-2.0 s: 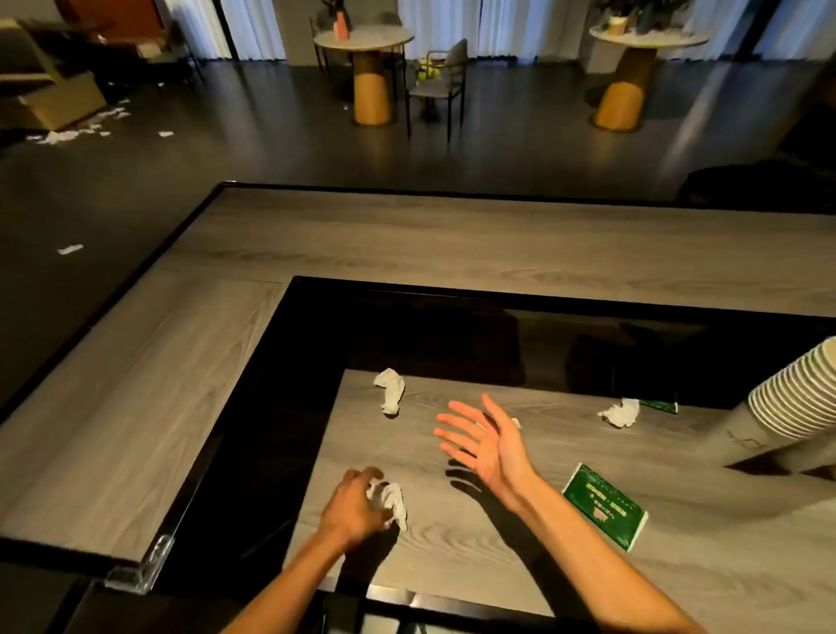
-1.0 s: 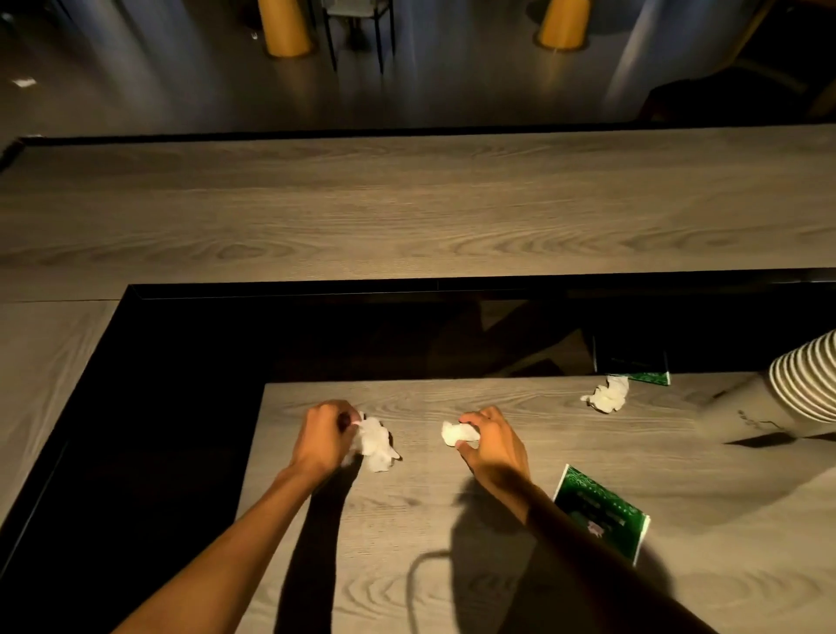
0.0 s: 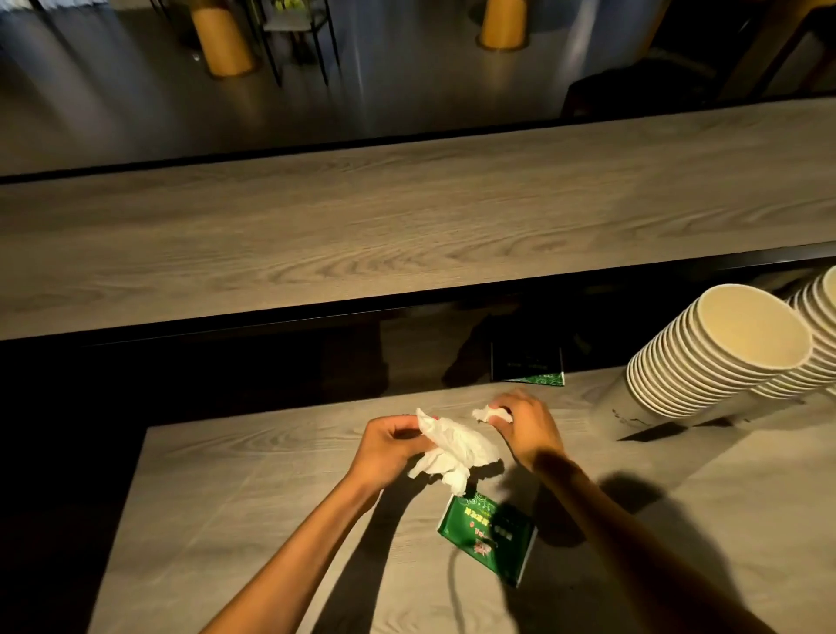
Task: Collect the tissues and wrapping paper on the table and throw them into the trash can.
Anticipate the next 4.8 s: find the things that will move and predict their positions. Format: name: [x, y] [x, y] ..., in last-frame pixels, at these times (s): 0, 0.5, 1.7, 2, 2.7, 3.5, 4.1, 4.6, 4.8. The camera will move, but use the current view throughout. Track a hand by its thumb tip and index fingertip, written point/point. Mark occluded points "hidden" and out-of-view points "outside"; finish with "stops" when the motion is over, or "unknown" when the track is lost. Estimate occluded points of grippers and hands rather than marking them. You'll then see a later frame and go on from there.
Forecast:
crumpled white tissue: [444, 460] [454, 444] [420, 483] [455, 512] outside outside outside outside outside
small crumpled white tissue: [492, 414] [489, 416] [452, 454] [503, 495] hidden hidden hidden hidden hidden
dark green wrapper: [528, 366] [515, 358] [449, 524] [476, 553] outside outside outside outside outside
green printed wrapper: [487, 536] [487, 536] [491, 537] [510, 574] outside outside outside outside outside
left hand: [435, 444]/[438, 426] [442, 433]/[446, 410] [404, 483]/[406, 464] [439, 503]/[453, 489] outside outside outside outside outside
right hand: [489, 420]/[489, 405] [514, 364]/[525, 358] [480, 563]/[495, 487] [508, 547]/[500, 532] outside outside outside outside outside

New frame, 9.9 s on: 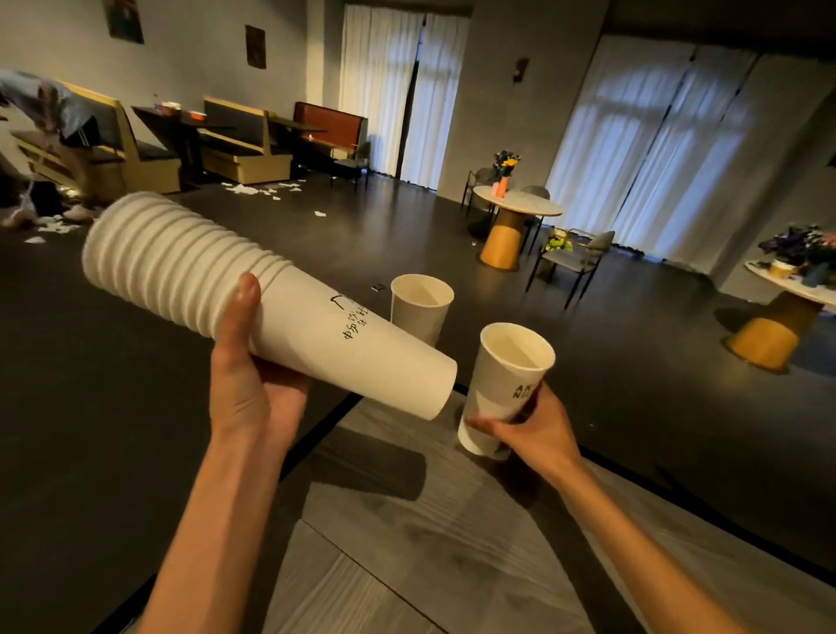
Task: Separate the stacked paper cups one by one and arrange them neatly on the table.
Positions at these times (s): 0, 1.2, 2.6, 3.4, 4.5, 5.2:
stack of white paper cups: [268, 306] [439, 383] [565, 413] [552, 302] [816, 382] [787, 329]
white paper cup: [503, 390] [484, 363] stops
white paper cup: hidden hidden hidden [615, 446] [696, 448] [696, 448]
white paper cup: hidden hidden hidden hidden outside [811, 496]
left hand: [264, 285]/[276, 280] [469, 384]/[440, 330] [610, 385]/[543, 340] [632, 292]/[520, 240] outside/[792, 359] outside/[736, 257]
right hand: [468, 426]/[504, 374] [487, 510]/[477, 435] [652, 409]/[598, 435] [602, 487]/[631, 433] [808, 631]/[780, 517] [680, 513]/[717, 455]

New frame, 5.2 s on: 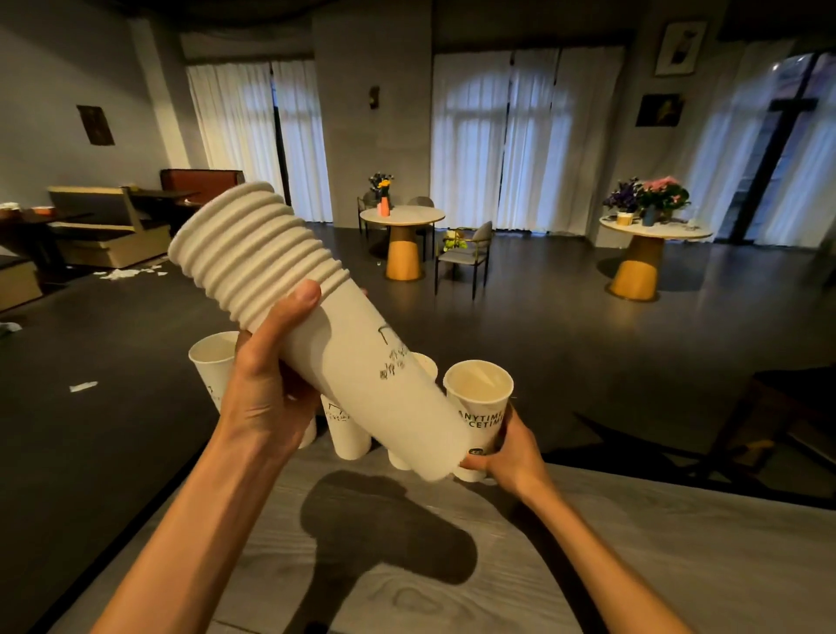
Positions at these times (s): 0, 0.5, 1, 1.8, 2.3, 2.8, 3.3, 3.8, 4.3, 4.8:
stack of white paper cups: [320, 329] [441, 430] [547, 407] [443, 328] [624, 428] [688, 360] [623, 336] [759, 433] [831, 371] [768, 311]
white paper cup: hidden hidden hidden [551, 433] [582, 452] stops
white paper cup: hidden hidden hidden hidden hidden [756, 529] [661, 459] [667, 469] stops
white paper cup: hidden hidden hidden hidden hidden hidden hidden hidden outside [810, 484]
left hand: [326, 300]/[330, 279] [453, 401]/[439, 351] [582, 382]/[541, 338] [463, 296]/[423, 283] [640, 366]/[597, 343] [784, 353]/[651, 288] [662, 286]/[580, 263] [790, 367]/[701, 335] outside/[798, 340] [829, 254]/[688, 258]
right hand: [454, 459]/[484, 403] [501, 476]/[529, 441] [573, 511]/[548, 440] [524, 474]/[551, 420] [665, 440]/[619, 480] [680, 559]/[688, 459] [614, 487]/[639, 429] [731, 492]/[726, 478] outside/[809, 465] [715, 505]/[724, 446]

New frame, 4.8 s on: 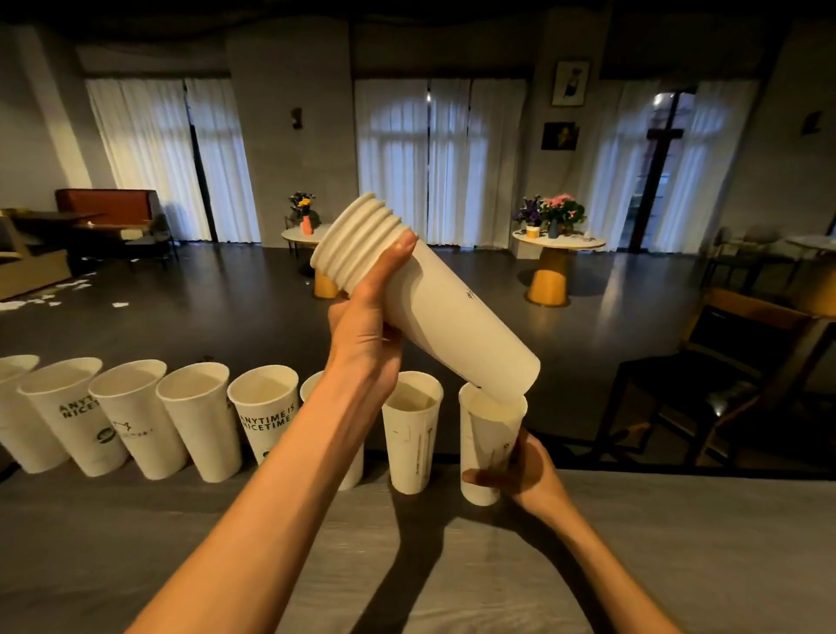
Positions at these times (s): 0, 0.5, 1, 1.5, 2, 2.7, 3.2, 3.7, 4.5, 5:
stack of white paper cups: [426, 298] [437, 357] [445, 539] [340, 439] [420, 471] [646, 492] [545, 403] [588, 439] [804, 558] [699, 429]
white paper cup: [489, 443] [545, 441] stops
white paper cup: hidden hidden hidden [543, 527] [568, 445] [792, 502] stops
white paper cup: hidden hidden hidden hidden hidden hidden [671, 488] [625, 425] [739, 440] [739, 440]
left hand: [420, 247]/[387, 257] [415, 301]/[397, 311] [416, 461]/[379, 401] [284, 393]/[259, 376] [359, 409]/[333, 388] [623, 417]/[561, 387] [516, 349]/[477, 342] [566, 383]/[493, 355] [769, 465]/[708, 425] [713, 386]/[616, 350]
right hand: [461, 474]/[487, 423] [503, 492]/[529, 435] [462, 571]/[459, 547] [541, 585]/[566, 492] [535, 477]/[561, 427] [673, 465]/[604, 503] [659, 532]/[662, 453] [602, 472]/[628, 419] outside/[799, 576] [791, 577]/[755, 484]

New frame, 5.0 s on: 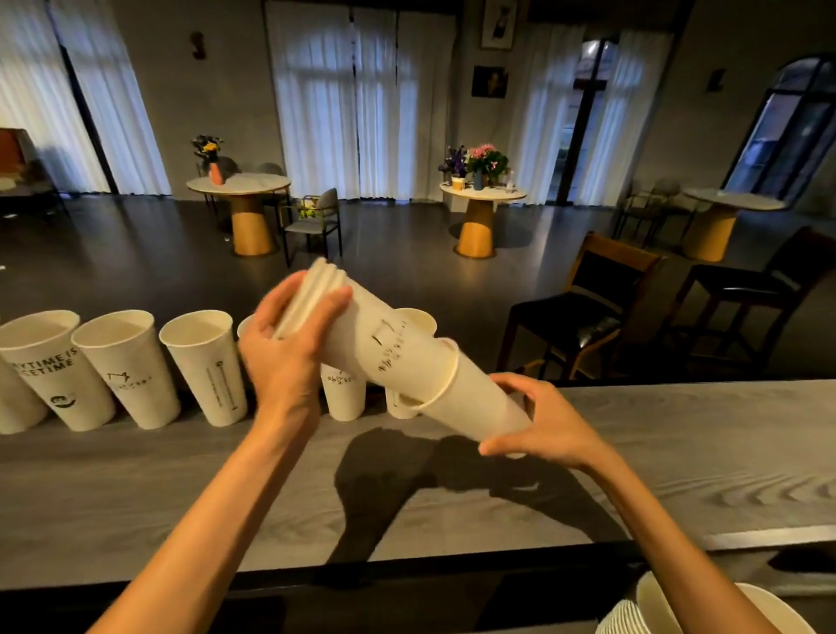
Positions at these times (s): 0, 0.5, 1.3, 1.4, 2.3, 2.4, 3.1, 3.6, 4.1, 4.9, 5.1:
stack of white paper cups: [366, 333] [335, 339] [524, 428] [524, 428] [473, 365] [504, 371] [649, 270] [598, 353] [588, 359] stops
white paper cup: [468, 397] [462, 366] [473, 346] stops
white paper cup: hidden hidden hidden hidden hidden hidden [685, 376] [669, 360] [640, 353] stops
left hand: [346, 292]/[314, 270] [261, 286]/[261, 303] [475, 350]/[471, 350] [490, 357]/[476, 348] [418, 293]/[416, 303] [457, 295]/[450, 305] [662, 205]/[607, 206] [630, 346]/[603, 306] [613, 356]/[594, 310] [637, 348]/[612, 280] [662, 342]/[640, 281]
right hand: [478, 450]/[479, 385] [444, 407]/[471, 366] [549, 433]/[507, 431] [548, 464]/[515, 423] [506, 393]/[528, 351] [522, 410]/[539, 366] [667, 424]/[679, 378] [639, 394]/[659, 358] [614, 388]/[631, 353] [633, 405]/[658, 357] [659, 402]/[694, 361]

